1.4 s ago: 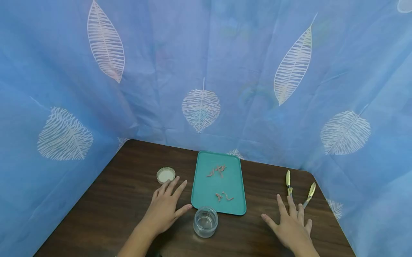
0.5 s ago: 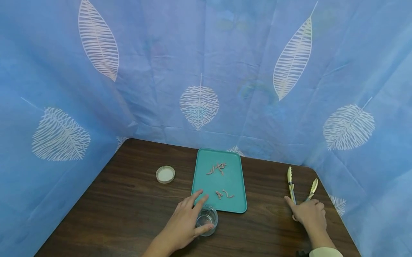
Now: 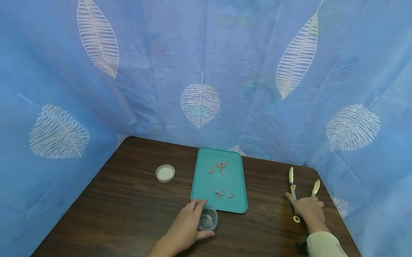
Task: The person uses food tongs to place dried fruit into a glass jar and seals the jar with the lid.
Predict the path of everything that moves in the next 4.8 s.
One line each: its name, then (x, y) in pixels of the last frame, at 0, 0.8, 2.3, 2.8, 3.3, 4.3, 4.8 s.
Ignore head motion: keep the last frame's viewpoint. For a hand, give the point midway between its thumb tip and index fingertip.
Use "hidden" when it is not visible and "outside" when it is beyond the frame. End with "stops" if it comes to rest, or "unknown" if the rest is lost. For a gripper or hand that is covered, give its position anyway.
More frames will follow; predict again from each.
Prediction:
yellow-tipped metal food tongs: (303, 193) (304, 193) (246, 176) (241, 173) (241, 173) (246, 181) (246, 188)
dried fruit strip: (223, 166) (223, 166) (223, 166) (223, 166) (227, 167) (232, 171) (231, 178)
right hand: (305, 199) (309, 200) (254, 181) (249, 179) (249, 179) (256, 188) (255, 194)

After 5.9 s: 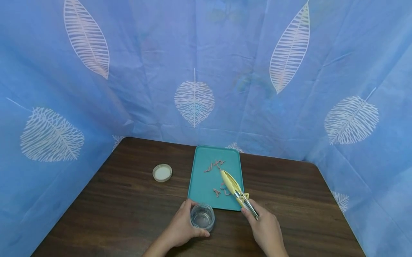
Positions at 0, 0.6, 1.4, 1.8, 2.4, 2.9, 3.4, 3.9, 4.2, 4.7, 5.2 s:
yellow-tipped metal food tongs: (240, 196) (237, 209) (231, 225) (236, 219) (244, 211) (242, 211) (235, 209) (235, 208) (236, 209) (237, 209) (240, 210)
dried fruit strip: (223, 185) (218, 194) (204, 212) (201, 216) stops
right hand: (250, 204) (249, 217) (241, 233) (247, 226) (254, 219) (251, 217) (245, 218) (245, 216) (245, 216) (247, 218) (250, 220)

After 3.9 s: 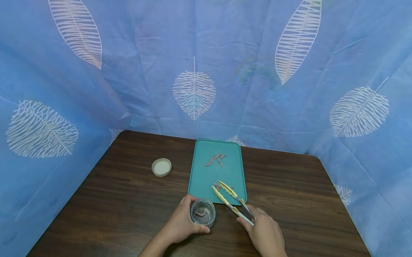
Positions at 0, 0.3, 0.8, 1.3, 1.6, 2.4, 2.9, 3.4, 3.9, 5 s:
yellow-tipped metal food tongs: (237, 204) (237, 205) (239, 205) (242, 207) (242, 208) (241, 217) (241, 227) (238, 233) (240, 230) (248, 216)
folded dried fruit strip: (217, 186) (217, 186) (219, 187) (221, 187) (220, 188) (213, 194) (208, 203) (205, 211) (207, 218) (207, 218)
right hand: (247, 213) (247, 213) (249, 214) (252, 216) (253, 219) (252, 228) (252, 236) (250, 242) (251, 239) (259, 224)

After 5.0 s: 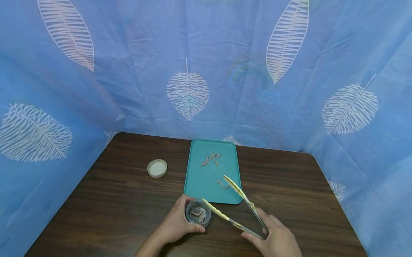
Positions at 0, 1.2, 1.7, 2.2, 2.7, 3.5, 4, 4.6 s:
yellow-tipped metal food tongs: (242, 213) (246, 207) (245, 205) (244, 205) (243, 205) (244, 206) (243, 209) (241, 218)
wavy dried fruit strip: (222, 186) (222, 186) (222, 186) (222, 184) (221, 183) (220, 184) (218, 184) (210, 191)
right hand: (253, 221) (256, 215) (254, 213) (252, 214) (253, 214) (254, 215) (254, 218) (250, 228)

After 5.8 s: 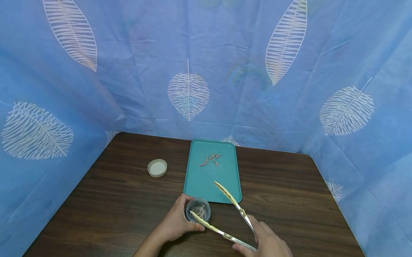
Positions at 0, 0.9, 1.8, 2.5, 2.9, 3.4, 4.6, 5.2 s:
yellow-tipped metal food tongs: (234, 223) (242, 209) (241, 193) (237, 184) (234, 180) (231, 177) (236, 181) (238, 190)
right hand: (244, 231) (252, 217) (250, 199) (246, 191) (243, 186) (240, 183) (244, 187) (247, 198)

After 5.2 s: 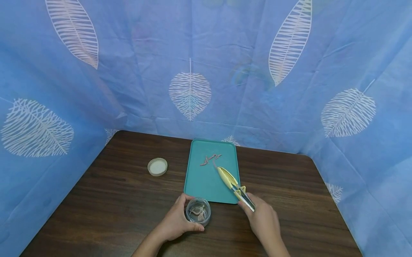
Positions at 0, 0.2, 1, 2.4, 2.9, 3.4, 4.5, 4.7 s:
yellow-tipped metal food tongs: (239, 191) (238, 195) (235, 215) (237, 233) (232, 231) (231, 220) (234, 194) (234, 189)
thin dried fruit strip: (216, 166) (213, 168) (205, 184) (202, 204) (199, 210) hidden hidden hidden
right hand: (247, 198) (246, 203) (243, 224) (243, 244) (239, 239) (241, 229) (242, 201) (242, 195)

